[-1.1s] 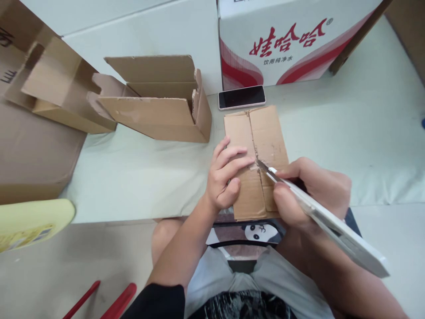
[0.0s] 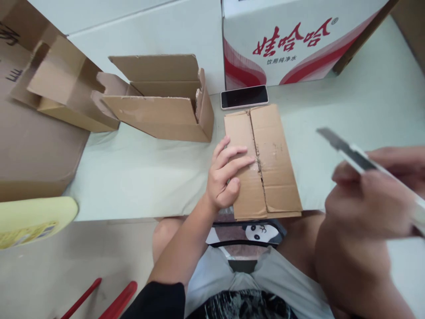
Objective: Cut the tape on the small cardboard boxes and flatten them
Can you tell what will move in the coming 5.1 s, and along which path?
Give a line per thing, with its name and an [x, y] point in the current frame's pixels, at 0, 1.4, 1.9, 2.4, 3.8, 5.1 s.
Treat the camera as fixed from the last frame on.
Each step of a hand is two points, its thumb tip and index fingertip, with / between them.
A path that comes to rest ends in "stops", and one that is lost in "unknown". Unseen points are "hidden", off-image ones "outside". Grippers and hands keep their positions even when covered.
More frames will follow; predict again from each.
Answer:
small brown cardboard box: [262, 162] [232, 130] [251, 126] [263, 128] [272, 120] [263, 141]
white utility knife: [382, 180] [279, 134] hidden hidden hidden hidden
left hand: [239, 180]/[254, 161] [202, 143]/[208, 140] [200, 145]/[207, 145] unknown
right hand: [350, 167]/[351, 166] [266, 142]/[260, 142] [261, 162]/[259, 147] [293, 145]/[280, 134] [304, 139]/[302, 137] [317, 155]/[315, 137]

